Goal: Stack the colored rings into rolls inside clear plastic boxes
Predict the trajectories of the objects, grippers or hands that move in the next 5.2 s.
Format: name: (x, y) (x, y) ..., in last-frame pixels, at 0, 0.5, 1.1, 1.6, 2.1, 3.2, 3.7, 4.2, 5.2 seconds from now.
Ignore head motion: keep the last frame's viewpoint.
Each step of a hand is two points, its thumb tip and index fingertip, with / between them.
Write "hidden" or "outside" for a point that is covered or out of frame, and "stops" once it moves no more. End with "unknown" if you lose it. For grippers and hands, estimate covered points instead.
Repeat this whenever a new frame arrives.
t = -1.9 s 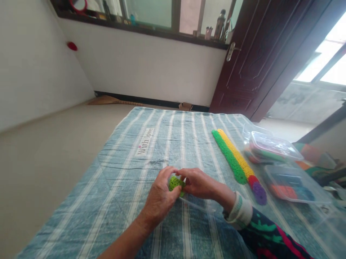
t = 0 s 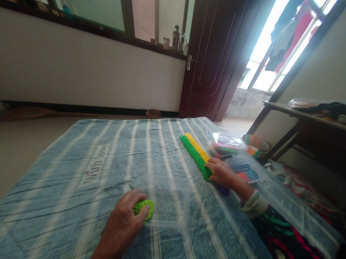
small stack of green rings: (208, 175) (208, 175) (208, 175) (208, 174) (208, 174) (195, 193) (155, 217) stops
left hand: (146, 203)/(147, 201) (146, 204)/(147, 201) (146, 205)/(147, 202) (147, 204)/(147, 201) (147, 205)/(147, 202) (147, 208)/(150, 206) (153, 208)/(153, 208) (150, 210)/(154, 207) (151, 216)/(154, 203)
right hand: (210, 178)/(204, 169) (210, 178)/(204, 169) (210, 178)/(204, 169) (210, 178)/(204, 170) (210, 177)/(205, 170) (195, 197)/(196, 193) (163, 220)/(151, 221) (165, 212)/(147, 211) (157, 214)/(148, 212)

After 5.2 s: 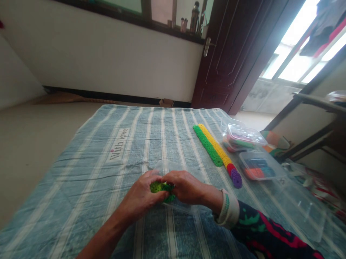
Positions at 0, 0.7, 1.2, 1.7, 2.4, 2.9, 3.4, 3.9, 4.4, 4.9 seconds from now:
small stack of green rings: (168, 192) (166, 190) (165, 190) (165, 190) (165, 190) (165, 190) (165, 190) (165, 189) (162, 186) (160, 185)
small stack of green rings: (218, 162) (218, 162) (218, 162) (217, 158) (217, 159) (216, 158) (218, 160) (177, 195) (169, 193) (169, 191)
right hand: (170, 191)/(162, 189) (179, 179)/(176, 174) (218, 161)/(213, 151) (217, 161)/(212, 152) (219, 160)/(214, 154) (218, 161)/(215, 156) (220, 161)/(218, 161) (179, 196)/(176, 196) (172, 194)/(164, 194) (170, 195)/(165, 191)

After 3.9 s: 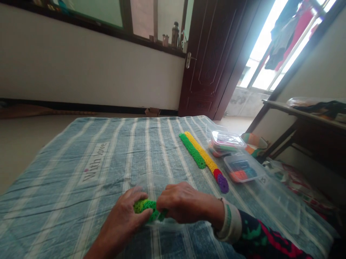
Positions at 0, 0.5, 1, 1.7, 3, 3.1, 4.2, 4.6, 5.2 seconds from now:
small stack of green rings: (150, 209) (146, 206) (145, 204) (143, 205) (147, 208) stops
small stack of green rings: (162, 215) (153, 213) (154, 211) (149, 208) (156, 211) stops
left hand: (150, 209)/(150, 202) (155, 207)/(150, 203) (149, 207)/(150, 199) (150, 206)/(146, 195) (150, 205)/(148, 200) stops
right hand: (165, 215)/(163, 216) (158, 213)/(150, 215) (157, 215)/(150, 212) (157, 216)/(149, 210) (201, 170)/(198, 171) (206, 166)/(202, 165) (203, 166)/(198, 158) (202, 166)/(199, 158) (206, 164)/(201, 163)

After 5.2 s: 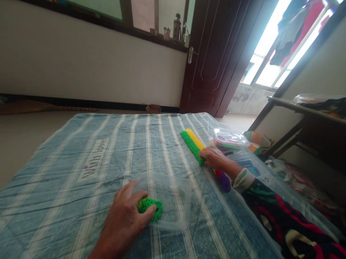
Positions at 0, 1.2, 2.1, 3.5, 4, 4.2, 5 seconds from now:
stack of lime green rings: (141, 205) (143, 199) (141, 201) (142, 211) (142, 212) (143, 214) (143, 218)
small stack of green rings: (148, 206) (151, 209) (154, 212) (152, 215) (152, 216) (153, 216) (153, 220)
small stack of green rings: (156, 210) (158, 213) (159, 215) (159, 216) (159, 217) (159, 218) (160, 221)
small stack of green rings: (201, 160) (161, 219) (162, 219) (164, 216) (162, 217) stops
left hand: (151, 203)/(149, 198) (154, 207)/(151, 200) (146, 247)/(156, 210) (138, 218)/(143, 206) (136, 221)/(143, 206) (138, 222)/(144, 207) (142, 223)/(148, 213)
right hand: (207, 161)/(203, 161) (173, 214)/(161, 214) (169, 217)/(157, 211) (164, 225)/(151, 210) (162, 228)/(151, 213) (162, 229)/(149, 211) (163, 232)/(156, 220)

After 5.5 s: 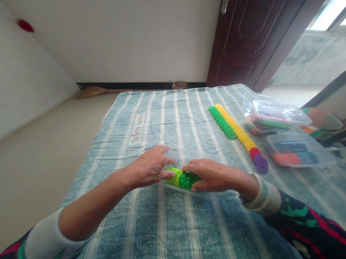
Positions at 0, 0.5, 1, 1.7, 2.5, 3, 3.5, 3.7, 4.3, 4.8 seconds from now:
small stack of green rings: (190, 181) (191, 180) (194, 181) (193, 183) (196, 182) (197, 183) (195, 183) (194, 183) (193, 181) (193, 181)
small stack of green rings: (195, 181) (197, 181) (203, 183) (202, 185) (205, 186) (206, 185) (204, 186) (203, 187) (203, 183) (203, 183)
left hand: (173, 176)/(174, 167) (180, 197)/(185, 178) (177, 194)/(185, 179) (179, 194)/(190, 174) (180, 187)/(188, 176) (179, 186)/(187, 176) (177, 185)/(186, 173) (175, 185)/(185, 171) (165, 187)/(173, 163) (167, 190)/(177, 167)
right hand: (193, 190)/(186, 179) (195, 189)/(188, 180) (203, 185)/(193, 180) (201, 187)/(191, 182) (203, 181)/(201, 184) (211, 180)/(199, 184) (208, 181)/(202, 184) (208, 182)/(201, 185) (222, 166)/(215, 162) (225, 169)/(218, 168)

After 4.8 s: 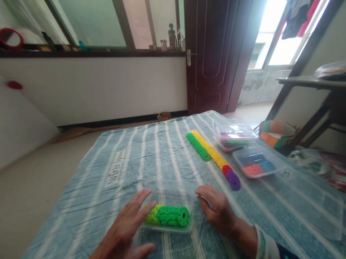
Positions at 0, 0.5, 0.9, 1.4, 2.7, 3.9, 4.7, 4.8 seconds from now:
small stack of green rings: (207, 156) (207, 156) (205, 154) (204, 154) (152, 190) (155, 196) (152, 198) (153, 198)
left hand: (146, 237)/(155, 204) (189, 165)/(189, 159) (206, 158)/(200, 152) (203, 158)/(199, 150) (149, 197)/(148, 196) (154, 199)/(151, 196) (158, 195)/(155, 182) (157, 195)/(156, 183)
right hand: (201, 197)/(194, 197) (199, 191)/(194, 192) (199, 191)/(193, 192) (199, 191)/(193, 193) (195, 195)/(186, 195) (162, 200)/(152, 198) (166, 198)/(156, 192) (166, 199)/(156, 192)

